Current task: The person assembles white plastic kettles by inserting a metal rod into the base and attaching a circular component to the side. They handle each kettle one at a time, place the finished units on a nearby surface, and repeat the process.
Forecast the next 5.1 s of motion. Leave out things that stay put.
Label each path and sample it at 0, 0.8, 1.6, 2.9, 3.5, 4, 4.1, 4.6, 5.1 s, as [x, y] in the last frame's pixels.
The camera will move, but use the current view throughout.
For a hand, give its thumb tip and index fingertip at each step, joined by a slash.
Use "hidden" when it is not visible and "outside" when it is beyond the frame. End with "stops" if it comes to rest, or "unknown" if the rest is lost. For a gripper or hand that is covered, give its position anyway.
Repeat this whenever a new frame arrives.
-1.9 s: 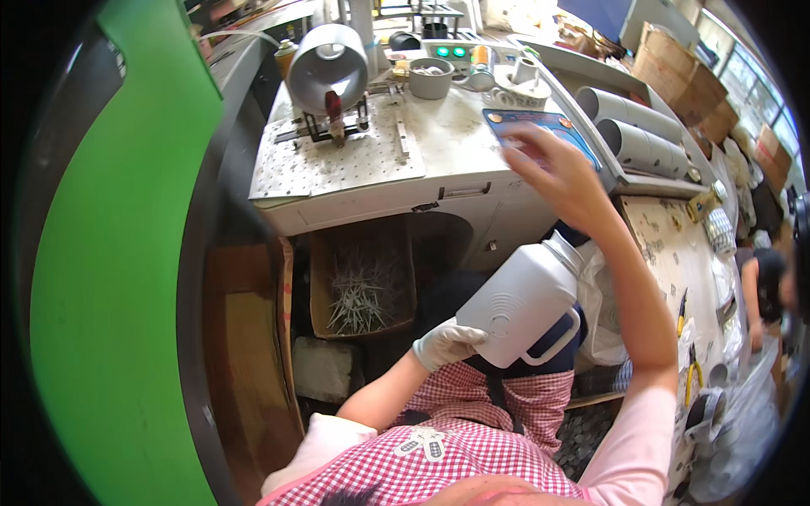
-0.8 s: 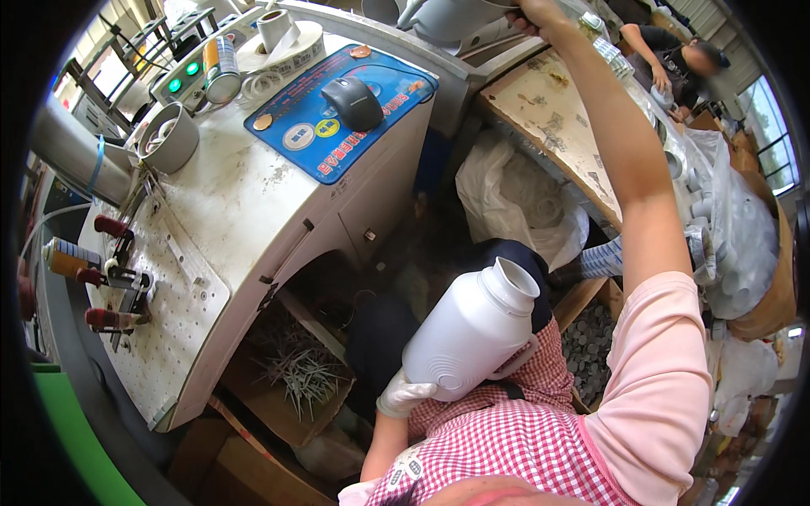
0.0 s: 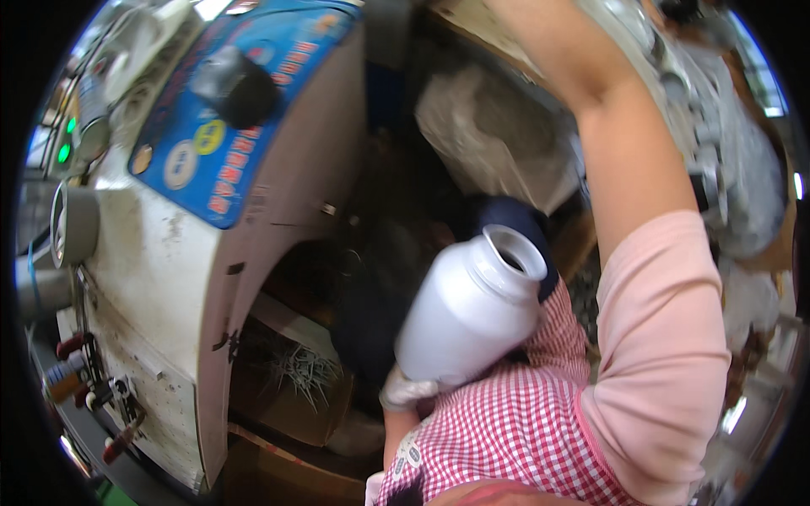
white plastic kettle shell: [468, 312] [406, 338] [419, 335] [433, 349] [423, 343] [426, 342] [426, 339] [416, 353] [424, 385]
small gray round disc: hidden hidden [578, 272] [468, 376] [444, 362] [434, 367] [427, 365] [409, 373] [429, 386]
yellow and black trimming knife: [630, 112] [630, 112] [630, 112] [630, 112] [630, 112] [630, 112] [630, 112] [606, 69] [474, 389]
left hand: [428, 389]/[437, 341] [424, 391]/[400, 382] [411, 401]/[407, 374] [459, 383]/[444, 361] [442, 379]/[431, 364] [428, 382]/[436, 375] [435, 376]/[415, 356] [420, 383]/[401, 359] [421, 417]/[427, 382]
right hand: outside [569, 276]/[571, 269] [585, 271]/[577, 271] [474, 377]/[482, 367] [450, 367]/[470, 302] [453, 373]/[462, 315] [448, 375]/[462, 317] [600, 69]/[605, 62] [500, 384]/[464, 378]

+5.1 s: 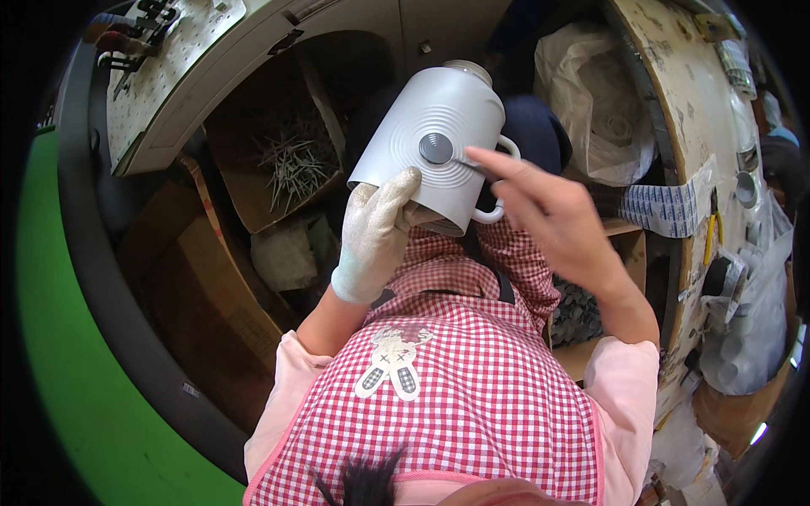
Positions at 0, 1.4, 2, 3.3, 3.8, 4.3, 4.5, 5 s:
white plastic kettle shell: [433, 142] [440, 151] [456, 120] hidden hidden hidden hidden hidden
white plastic kettle shell: hidden hidden hidden hidden hidden [312, 352] [314, 356] [243, 186]
small gray round disc: [435, 148] [438, 171] [414, 156] hidden hidden hidden hidden hidden
yellow and black trimming knife: [481, 168] hidden [565, 142] [694, 121] [692, 127] stops
left hand: [405, 169]/[432, 154] [422, 183]/[429, 165] [400, 148]/[402, 134] unknown
right hand: [500, 201]/[474, 161] [524, 173]/[525, 128] [564, 97]/[578, 76] [692, 112]/[706, 104] [672, 153]/[680, 135] [610, 144]/[608, 121] [566, 127]/[560, 112] [462, 166]/[451, 97]

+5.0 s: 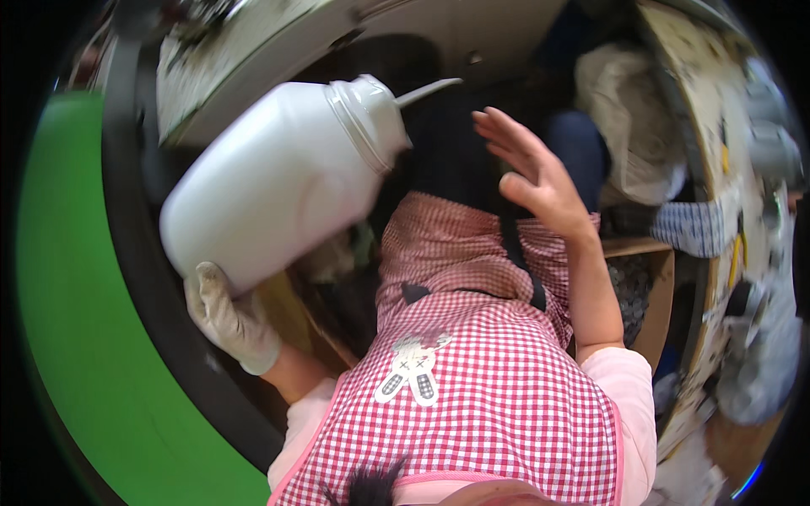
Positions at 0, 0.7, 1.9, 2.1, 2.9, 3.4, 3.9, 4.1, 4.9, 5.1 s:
white plastic kettle shell: [285, 183] [503, 219] [453, 245] [475, 256] [406, 207] [257, 170] [399, 155] [408, 151] [455, 199] [447, 199]
yellow and black trimming knife: [724, 149] [724, 149] [500, 221] [504, 240] [511, 304] [678, 205] [731, 161] stops
thin white plastic sprue: [427, 91] hidden [455, 289] [501, 288] [432, 307] hidden hidden hidden hidden hidden
left hand: [218, 261]/[227, 238] [511, 210]/[494, 172] [485, 299]/[460, 253] [506, 299]/[483, 263] [455, 272]/[423, 256] [261, 178]/[183, 179] [317, 164]/[249, 130] [343, 164]/[268, 121] [496, 267]/[477, 179] [495, 271]/[474, 189]
right hand: [507, 179]/[495, 109] [595, 193]/[547, 109] [530, 229]/[536, 198] [508, 231]/[536, 221] [488, 275]/[489, 319] [724, 149]/[726, 149] [650, 143]/[649, 145] [649, 146]/[649, 146] [487, 265]/[474, 244] [493, 256]/[473, 240]

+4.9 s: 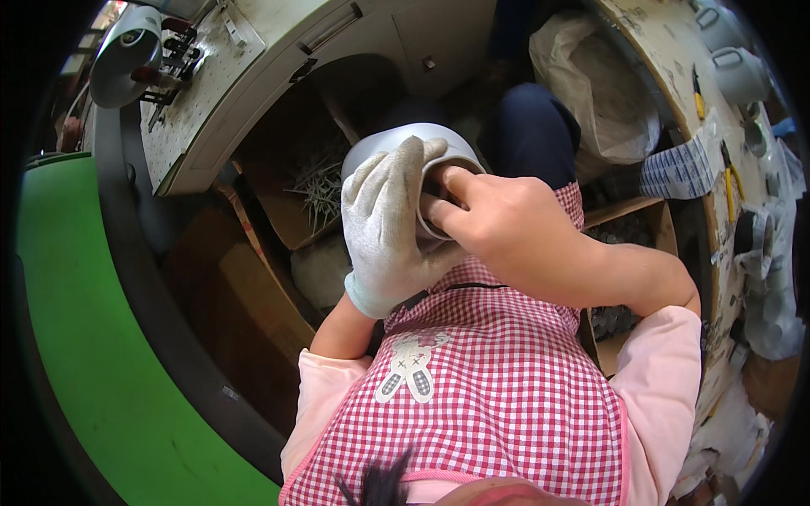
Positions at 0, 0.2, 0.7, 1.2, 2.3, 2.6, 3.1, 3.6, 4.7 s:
white plastic kettle shell: [127, 57] [127, 57] [127, 57] [127, 57] outside outside hidden hidden hidden
white plastic kettle shell: [415, 171] [410, 175] [439, 151] [481, 139] [506, 179] [507, 178] [506, 182] [457, 156] [452, 147]
left hand: [470, 228]/[414, 136] [470, 233]/[416, 146] [380, 178]/[345, 138] [440, 176]/[461, 146] [448, 211]/[473, 185] [451, 211]/[474, 186] [443, 209]/[466, 190] [411, 215]/[411, 186] [445, 188]/[449, 170]
right hand: [458, 225]/[439, 206] [464, 218]/[442, 206] [524, 152]/[512, 141] outside unknown

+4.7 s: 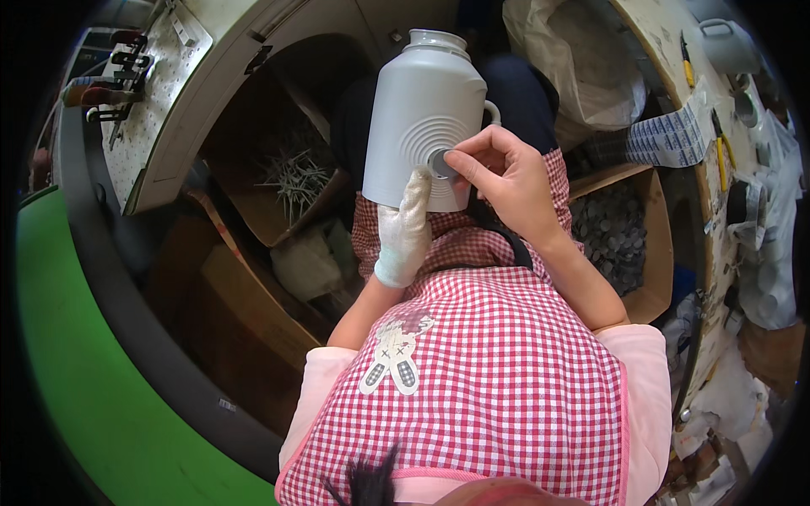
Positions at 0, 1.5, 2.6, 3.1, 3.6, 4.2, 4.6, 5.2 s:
white plastic kettle shell: [424, 124] [415, 128] [412, 106] [409, 109] [413, 118] [415, 127] [428, 113] [433, 102]
small gray round disc: [443, 162] [411, 162] [403, 136] [402, 141] [410, 125] [428, 126] [429, 127] [387, 143]
yellow and black trimming knife: [686, 61] [686, 61] [456, 143] [427, 144] [453, 146] hidden hidden [567, 90]
left hand: [420, 170]/[423, 149] [413, 165]/[396, 137] [394, 156]/[400, 132] [401, 153]/[396, 129] [410, 138]/[406, 121] [417, 150]/[423, 132] [414, 147]/[422, 133] [378, 139]/[378, 126]
right hand: [452, 157]/[454, 157] [431, 166]/[468, 144] [468, 165]/[441, 121] [458, 182]/[427, 140] [476, 157]/[447, 125] [483, 174]/[439, 131] [510, 115]/[506, 74] [517, 57]/[537, 16]

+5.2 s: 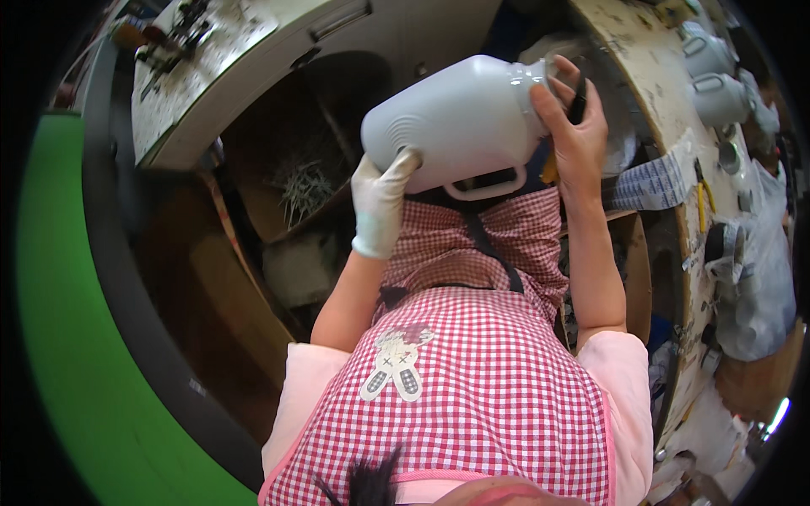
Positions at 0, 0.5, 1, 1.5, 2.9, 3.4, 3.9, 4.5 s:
white plastic kettle shell: [458, 124] [354, 109] [98, 69] [131, 54] hidden hidden hidden hidden
white plastic kettle shell: hidden hidden hidden hidden hidden hidden [234, 388] [286, 381]
small gray round disc: [409, 156] [395, 171] hidden hidden hidden hidden hidden hidden
yellow and black trimming knife: [570, 124] [623, 117] [655, 115] [674, 115] stops
left hand: [403, 149]/[402, 140] [301, 149]/[302, 128] unknown
right hand: [535, 93]/[552, 65] [627, 48]/[633, 47] [649, 78]/[657, 71] [628, 94]/[626, 86] [671, 129]/[674, 127] unknown

